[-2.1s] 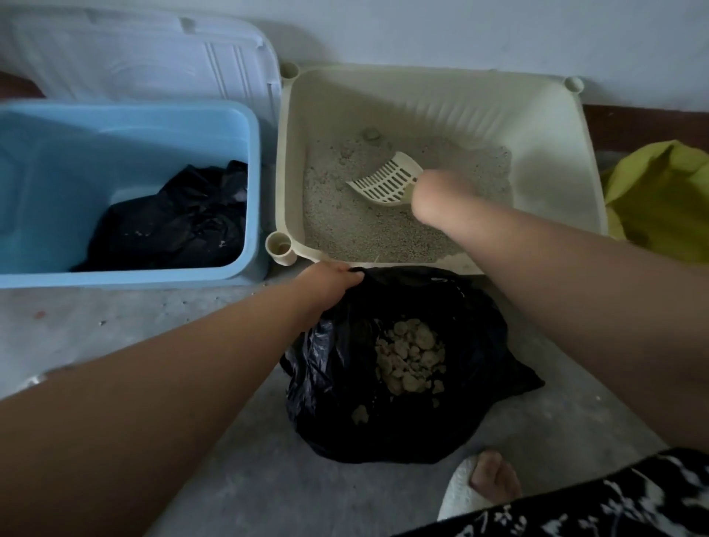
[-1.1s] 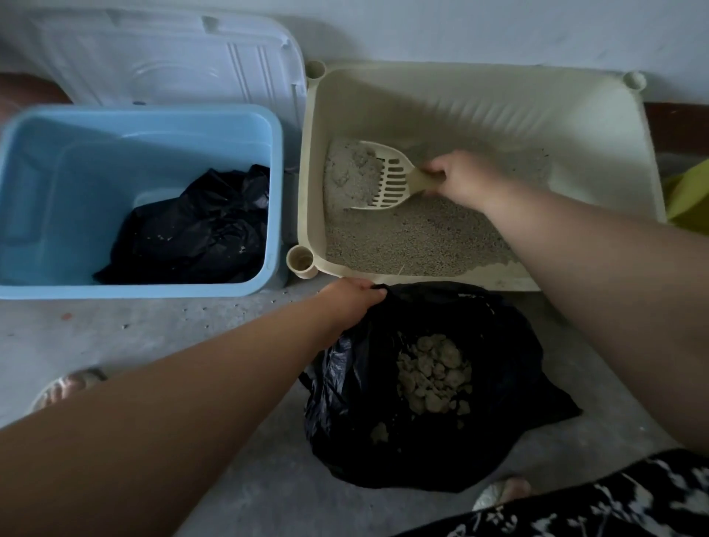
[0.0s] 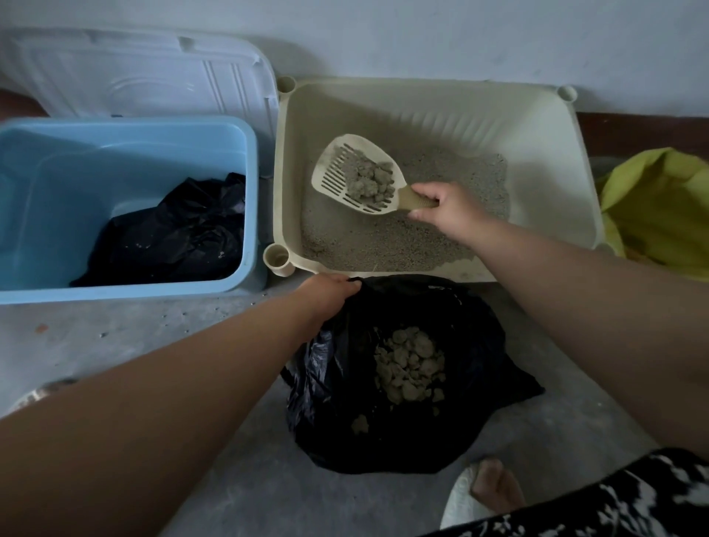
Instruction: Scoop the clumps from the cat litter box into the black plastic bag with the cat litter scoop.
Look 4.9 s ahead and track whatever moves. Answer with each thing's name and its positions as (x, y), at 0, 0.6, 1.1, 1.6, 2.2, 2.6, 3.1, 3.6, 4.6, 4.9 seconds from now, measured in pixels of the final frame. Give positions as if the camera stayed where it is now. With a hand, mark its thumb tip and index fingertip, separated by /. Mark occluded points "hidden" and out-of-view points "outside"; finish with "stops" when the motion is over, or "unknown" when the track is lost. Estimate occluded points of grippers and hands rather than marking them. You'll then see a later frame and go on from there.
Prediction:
cream slotted litter scoop: (379, 184) (400, 206) (424, 288) (424, 275) (436, 220) (418, 228) (385, 211) (387, 191) (408, 196) (416, 203)
right hand: (409, 217)/(410, 187) (434, 234)/(432, 202) (474, 287)/(464, 273) (475, 285)/(463, 261) (474, 228)/(484, 221) (449, 234)/(451, 234) (392, 230)/(401, 220) (403, 226)/(411, 216) (429, 233)/(436, 226) (443, 240)/(451, 238)

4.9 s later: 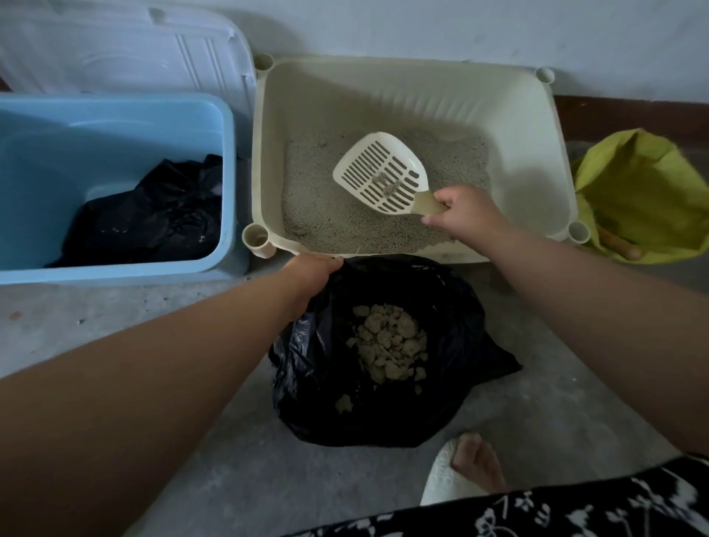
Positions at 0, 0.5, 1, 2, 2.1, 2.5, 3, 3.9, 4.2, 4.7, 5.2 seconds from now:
cream slotted litter scoop: (397, 184) (410, 298) (422, 200) (359, 178) (364, 183) (371, 216) (349, 217) (395, 212) (417, 232) (419, 266) (478, 201)
right hand: (423, 221)/(431, 219) (456, 286)/(449, 280) (456, 232)/(464, 221) (383, 201)/(384, 191) (394, 206)/(394, 195) (400, 220)/(402, 206) (379, 237)/(374, 212) (433, 235)/(428, 220) (466, 259)/(457, 225) (474, 273)/(457, 257) (524, 196)/(529, 190)

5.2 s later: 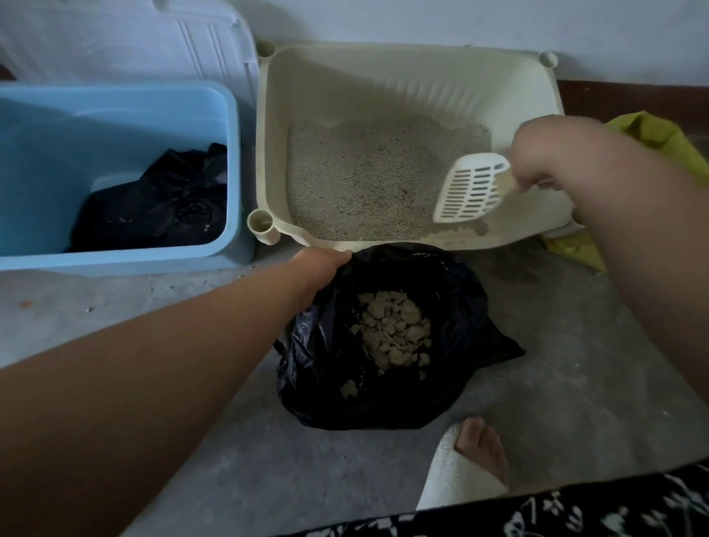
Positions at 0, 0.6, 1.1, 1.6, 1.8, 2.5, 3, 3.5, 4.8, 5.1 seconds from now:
cream slotted litter scoop: (481, 186) (429, 207) (387, 214) (409, 199) (413, 195) (422, 182) (425, 175) (418, 191) (414, 191) (376, 192)
right hand: (527, 181)/(532, 174) (459, 214)/(450, 209) (413, 233)/(409, 206) (448, 202)/(438, 188) (451, 198)/(444, 180) (465, 188)/(451, 185) (468, 179)/(457, 182) (462, 184)/(452, 194) (436, 175)/(464, 189) (395, 164)/(413, 178)

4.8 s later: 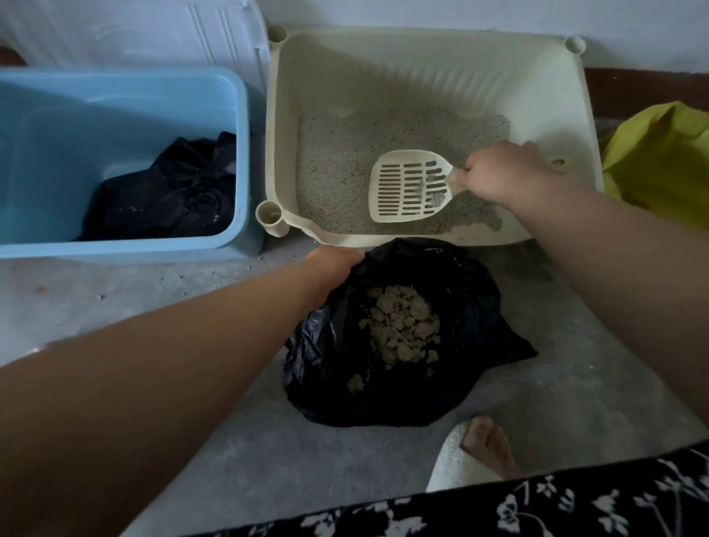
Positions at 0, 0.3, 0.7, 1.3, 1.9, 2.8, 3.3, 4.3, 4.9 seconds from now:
cream slotted litter scoop: (427, 184) (388, 184) (365, 195) (364, 187) (372, 181) (418, 244) (406, 274) (468, 155) (416, 161)
left hand: (364, 251)/(358, 257) (352, 246)/(345, 250) (344, 241)/(339, 246) (345, 243)/(341, 246) (352, 243)/(348, 247) (355, 250)/(358, 248) (357, 245)/(344, 245) (363, 246)/(358, 253) (363, 247)/(357, 253)
right hand: (450, 168)/(479, 183) (409, 156)/(427, 170) (377, 193)/(391, 196) (389, 192)/(392, 186) (398, 182)/(402, 180) (454, 236)/(452, 227) (459, 270)/(443, 259) (485, 169)/(504, 161) (422, 183)/(435, 160)

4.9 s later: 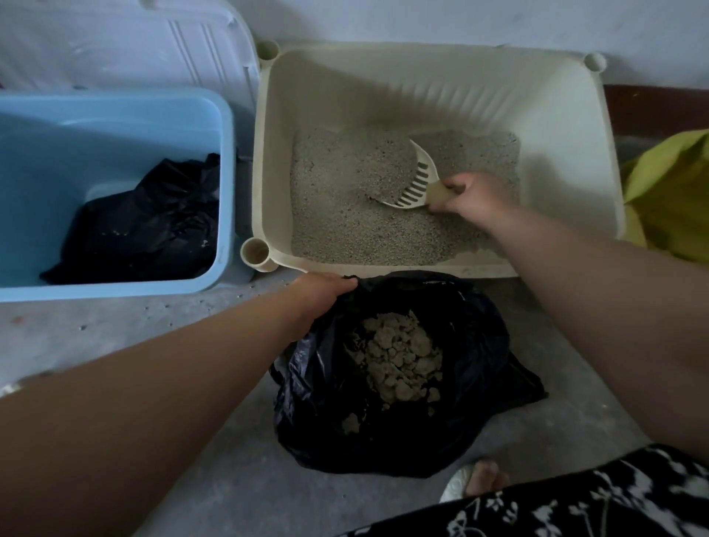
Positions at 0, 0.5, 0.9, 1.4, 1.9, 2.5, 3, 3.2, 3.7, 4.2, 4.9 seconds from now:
cream slotted litter scoop: (419, 184) (418, 168) (424, 152) (421, 178) (377, 178) (354, 161) (352, 169) (356, 167) (388, 175) (445, 176) (382, 167)
left hand: (360, 280)/(354, 284) (360, 282)/(357, 289) (361, 282)/(358, 286) (361, 282)/(355, 286) (359, 299)/(353, 301) (353, 297)/(350, 302) (356, 296)/(354, 302) (360, 296)/(357, 302) (366, 295)/(362, 298) (368, 299)/(364, 302) (357, 295)/(354, 300)
right hand: (425, 209)/(440, 182) (438, 208)/(453, 178) (444, 196)/(465, 164) (445, 208)/(454, 183) (403, 188)/(416, 185) (375, 185)/(382, 157) (380, 198)/(384, 164) (385, 200)/(388, 165) (411, 204)/(418, 191) (469, 201)/(492, 192) (399, 194)/(408, 186)

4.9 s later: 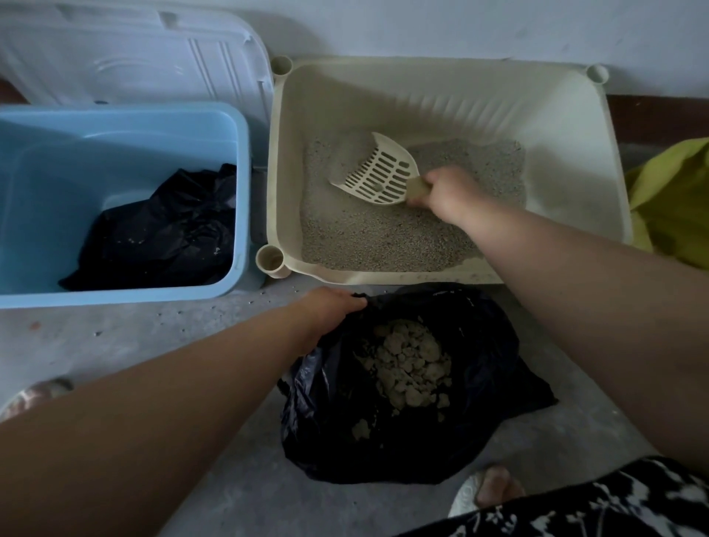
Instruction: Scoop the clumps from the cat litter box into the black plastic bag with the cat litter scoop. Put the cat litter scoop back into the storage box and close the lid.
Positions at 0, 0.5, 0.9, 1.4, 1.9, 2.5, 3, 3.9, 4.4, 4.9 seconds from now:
cream slotted litter scoop: (390, 176) (383, 170) (425, 196) (475, 238) (468, 295) (433, 347) (412, 375) (133, 140) (81, 227) (80, 241)
open black plastic waste bag: (404, 383) (402, 381) (401, 373) (395, 372) (392, 375) (392, 369) (379, 367) (401, 368) stops
blue plastic storage box: (114, 204) (114, 204) (114, 204) (114, 204) (114, 204) (114, 204) (114, 204) (114, 204) (125, 209) (128, 211)
left hand: (367, 301)/(364, 305) (370, 303)/(367, 306) (374, 290)/(370, 296) (380, 298)/(374, 303) (362, 296)/(359, 295) (367, 310)/(365, 292) (337, 337)/(350, 302) (79, 297)/(114, 263) (52, 309)/(79, 282) (59, 307)/(98, 282)
right hand: (407, 202)/(416, 194) (406, 204)/(411, 185) (450, 227)/(455, 215) (495, 262)/(513, 260) (508, 318)/(503, 270) (489, 337)/(475, 327) (454, 344)/(424, 326) (267, 177)/(270, 165) (173, 238)/(168, 223) (102, 75)/(94, 35)

